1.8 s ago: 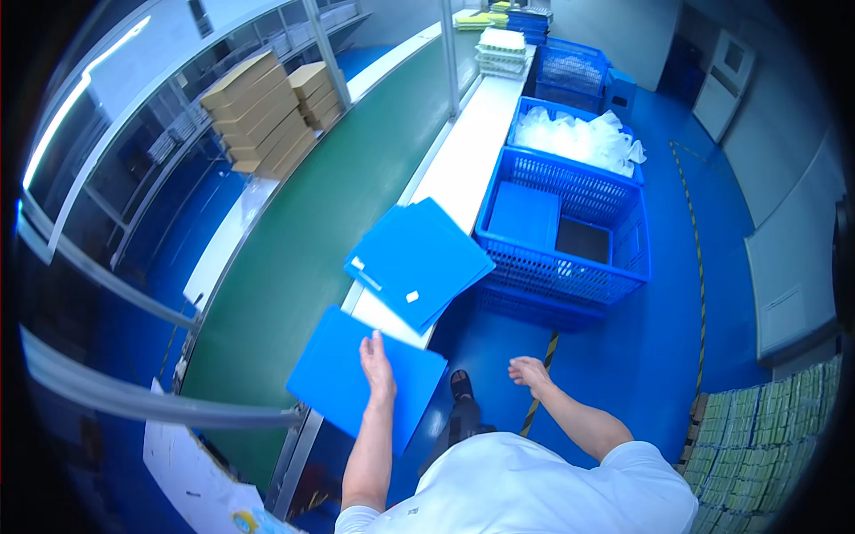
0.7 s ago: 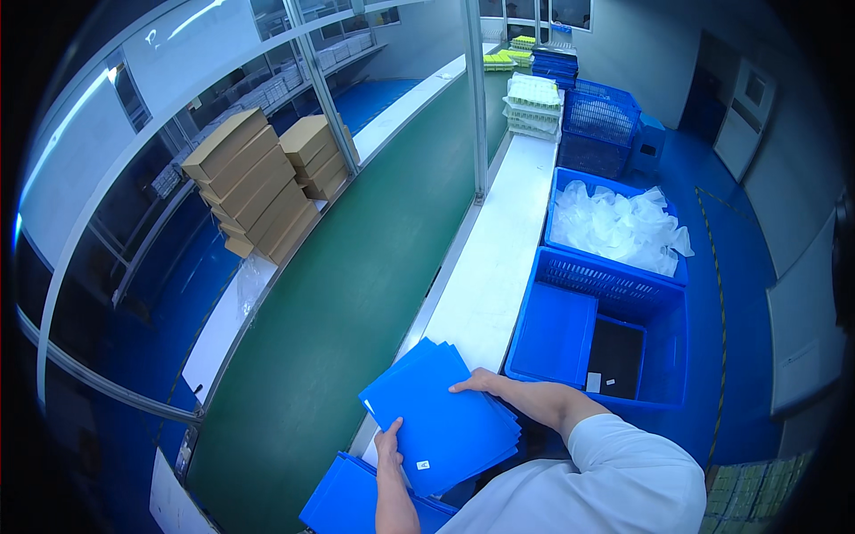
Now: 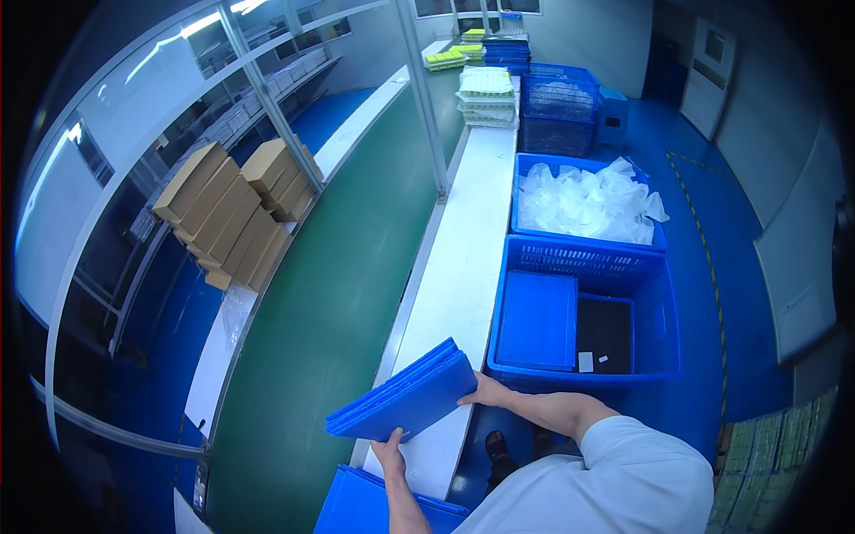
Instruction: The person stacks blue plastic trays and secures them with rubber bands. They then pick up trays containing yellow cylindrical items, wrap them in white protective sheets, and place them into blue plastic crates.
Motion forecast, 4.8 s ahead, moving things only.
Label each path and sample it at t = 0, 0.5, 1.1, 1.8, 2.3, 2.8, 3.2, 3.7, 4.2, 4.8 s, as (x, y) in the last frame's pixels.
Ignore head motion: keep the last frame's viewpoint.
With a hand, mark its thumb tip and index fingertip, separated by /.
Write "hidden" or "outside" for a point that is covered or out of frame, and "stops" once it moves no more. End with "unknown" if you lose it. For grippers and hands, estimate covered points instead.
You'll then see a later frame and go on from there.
bunch of blue plastic sheets: (405, 394) (534, 372) (717, 346) (743, 252) (695, 164) (639, 127) (594, 82) (546, 50) (515, 29) (509, 37)
left hand: (401, 428)/(385, 416) (486, 412)/(478, 399) (667, 360)/(657, 366) (722, 251)/(709, 265) (677, 180)/(672, 191) (626, 144)/(625, 156) (586, 98)/(584, 107) (541, 65)/(538, 72) (515, 57)/(516, 62) (512, 82)/(512, 87)
right hand: (458, 403)/(460, 378) (576, 405)/(578, 386) (724, 390)/(722, 380) (754, 283)/(749, 286) (713, 179)/(708, 183) (659, 135)/(656, 140) (622, 99)/(616, 101) (565, 67)/(559, 71) (533, 35)/(530, 38) (523, 36)/(521, 40)

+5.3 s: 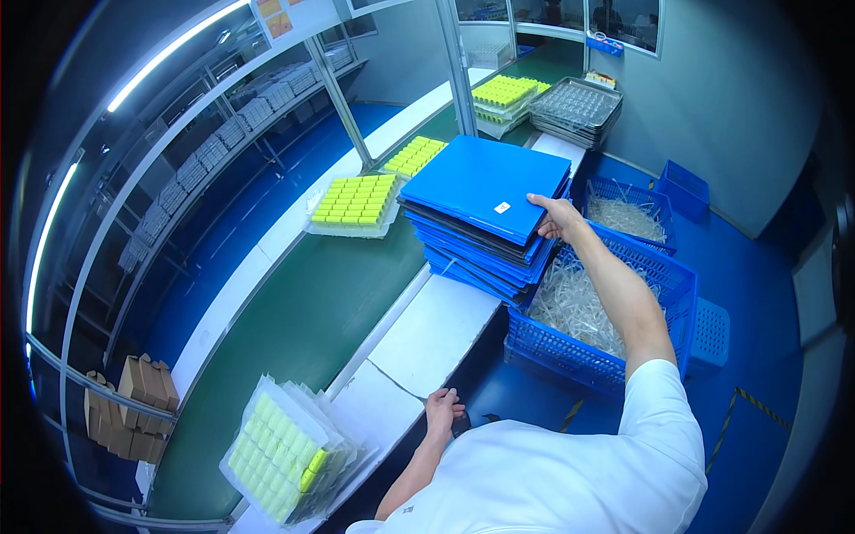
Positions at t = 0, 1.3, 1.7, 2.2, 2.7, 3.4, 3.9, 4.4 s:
bunch of blue plastic sheets: (486, 191) (502, 206) (509, 203) (506, 183) stops
left hand: (452, 388)/(448, 391) (414, 193)/(423, 197) (419, 191)/(421, 192) (455, 368)/(444, 371) (372, 496)/(381, 498) (281, 493)/(278, 486) (278, 501)/(277, 493) (271, 501)/(275, 492)
right hand: (530, 196)/(535, 218) (562, 226)/(562, 212) (563, 225)/(565, 211) (577, 265)/(573, 259) (454, 410)/(451, 408) (340, 421)/(339, 411) (309, 418)/(306, 406) (305, 396)/(301, 394)

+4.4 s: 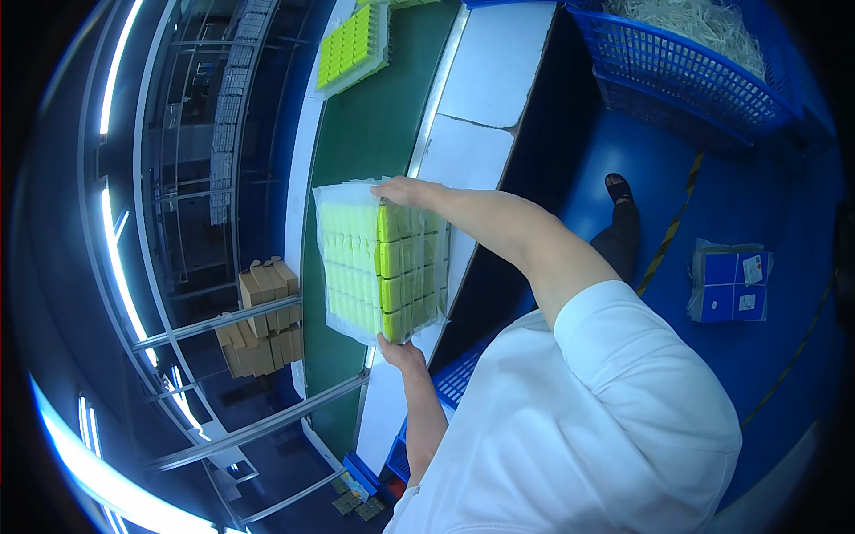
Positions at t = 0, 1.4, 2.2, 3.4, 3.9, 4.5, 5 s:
wrapped stack of trays of yellow cylinders: (381, 260) (407, 266) (422, 264) (314, 164) stops
clear tray of yellow cylinders: (347, 47) (347, 47) (347, 47) (358, 74) (349, 81) (326, 82) (366, 177)
left hand: (378, 337)/(383, 325) (418, 333)/(424, 321) (414, 341)/(421, 332) (345, 90)/(355, 92) (332, 100)/(340, 99) (294, 121)/(298, 121) (318, 229)/(321, 218)
right hand: (368, 193)/(369, 196) (468, 203)/(474, 212) (423, 134)/(429, 134) (365, 61)/(372, 66) (346, 34)/(351, 51) (320, 28)/(323, 43) (385, 152)/(383, 158)

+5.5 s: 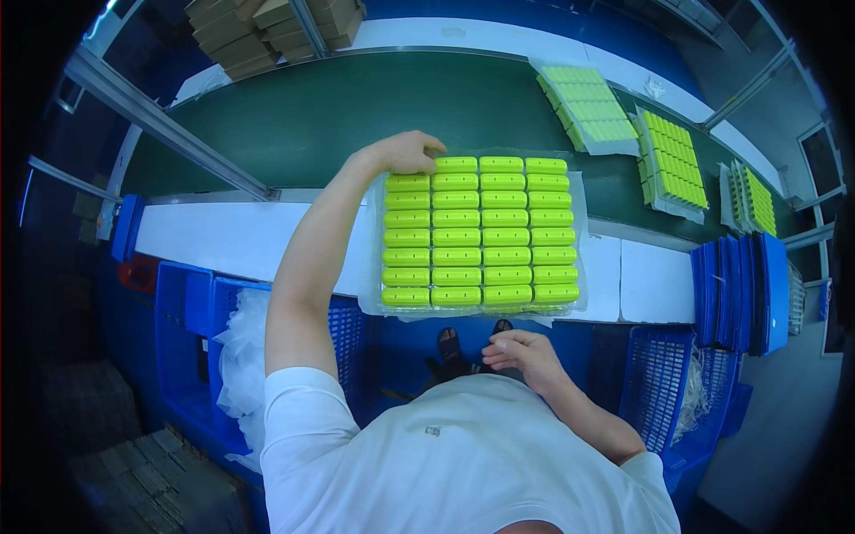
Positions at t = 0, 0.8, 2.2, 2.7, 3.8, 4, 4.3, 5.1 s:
wrapped stack of trays of yellow cylinders: (478, 247) (517, 255) (586, 272) stops
clear tray of yellow cylinders: (480, 231) (523, 240) (588, 257) stops
white protective sheet: (589, 105) (589, 105) (627, 90) (672, 149) (610, 272) (613, 276) (643, 288) (643, 288)
blue plastic sheet with white label: (775, 294) (775, 294) (775, 294) (775, 294) (775, 294) (775, 294) (775, 294) (799, 315)
left hand: (431, 166)/(442, 144) (447, 305)/(446, 286) (542, 190)/(505, 146) (606, 160)/(619, 135) (601, 284)/(602, 231) (596, 285)/(600, 232) (586, 283)/(597, 232) (597, 293)/(606, 237)
right hand: (510, 332)/(502, 330) (644, 214)/(623, 206) (635, 86)/(625, 80) (701, 211)/(687, 194) (629, 361)/(623, 351) (630, 367)/(621, 361) (737, 358)/(737, 357) (782, 360)/(788, 355)

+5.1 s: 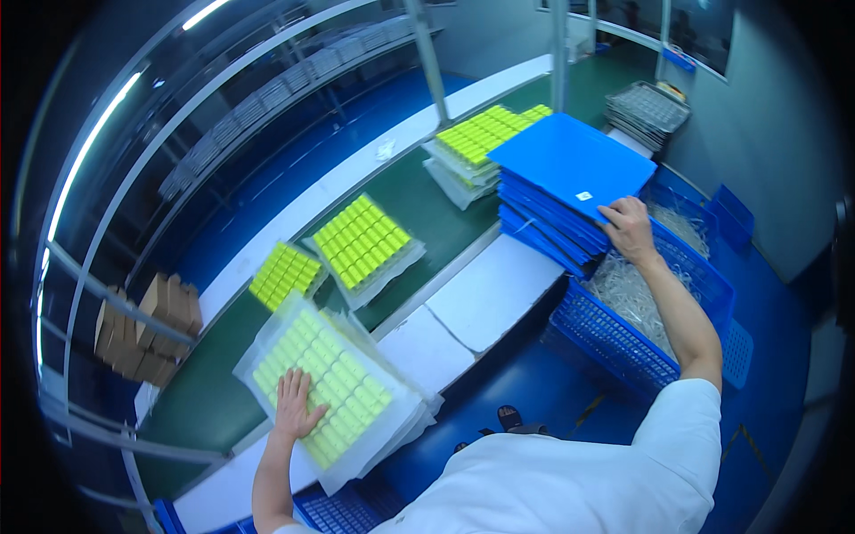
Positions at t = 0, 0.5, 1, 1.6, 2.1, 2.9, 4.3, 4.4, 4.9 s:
wrapped stack of trays of yellow cylinders: (341, 394) (341, 394) (341, 394) (341, 394) (370, 376) (414, 356) stops
white protective sheet: (325, 390) (325, 390) (325, 390) (325, 390) (367, 372) hidden (406, 352) stops
blue plastic sheet with white label: (572, 164) (365, 282) (322, 390) (333, 380) (364, 366) (389, 341) stops
white plastic strap: hidden hidden hidden hidden hidden hidden (627, 288) (691, 153) (685, 186)
left hand: (327, 409)/(305, 376) (336, 400)/(313, 367) (288, 392)/(282, 382) (266, 400)/(277, 388) (355, 426)/(366, 419) (507, 462)/(495, 469) (498, 212)/(496, 206) (525, 224)/(529, 222) (476, 247)/(468, 253)
right hand: (605, 222)/(604, 209) (422, 327)/(393, 324) (351, 463)/(329, 437) (390, 335)/(394, 319) (457, 378)/(447, 380) (643, 293)/(643, 283) unknown

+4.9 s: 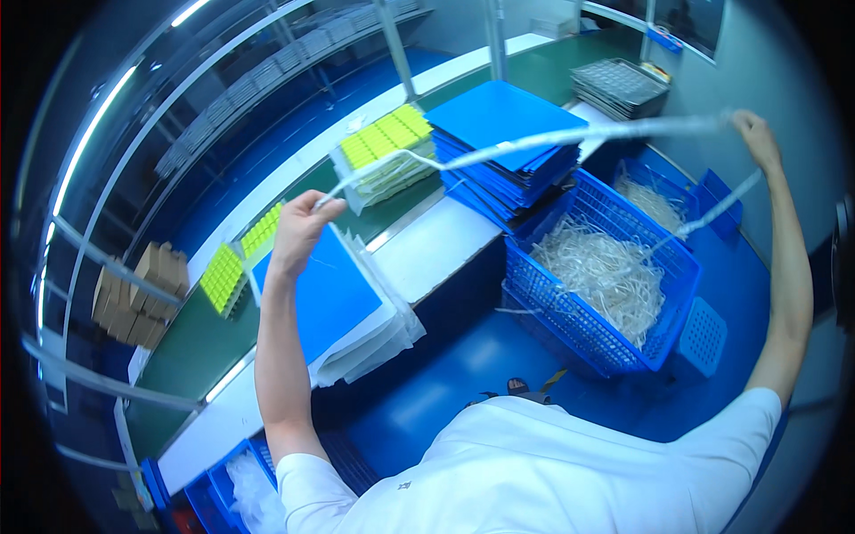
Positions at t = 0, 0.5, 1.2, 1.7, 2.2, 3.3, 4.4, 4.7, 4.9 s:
wrapped stack of trays of yellow cylinders: (345, 314) (345, 314) (336, 321) (405, 309) (381, 278) (367, 260) (416, 286) (430, 293) (427, 265)
white protective sheet: (321, 294) (321, 294) (333, 315) (404, 303) (379, 271) (365, 256) (418, 280) (431, 288) (428, 259)
blue plastic sheet with white label: (321, 291) (321, 291) (336, 317) (405, 303) (380, 271) (365, 256) (415, 281) (431, 289) (428, 260)
white plastic strap: (548, 138) (347, 289) (336, 316) (400, 296) (375, 274) (368, 263) (379, 283) (392, 296) (407, 268)
left hand: (337, 199)/(336, 205) (302, 306)/(295, 318) (283, 307)/(296, 317) (344, 321)/(361, 321) (375, 315)/(380, 341) (346, 248)/(343, 249) (342, 263)/(351, 270) (367, 290)/(380, 297) (400, 290)/(412, 304)
right hand: (737, 112)/(737, 100) (390, 288)/(395, 294) (394, 307)/(399, 322) (429, 363)/(432, 372) (408, 346)/(416, 353) (359, 239)/(356, 237) (459, 302)/(461, 310) (437, 331)/(434, 338) (447, 322)/(443, 326)

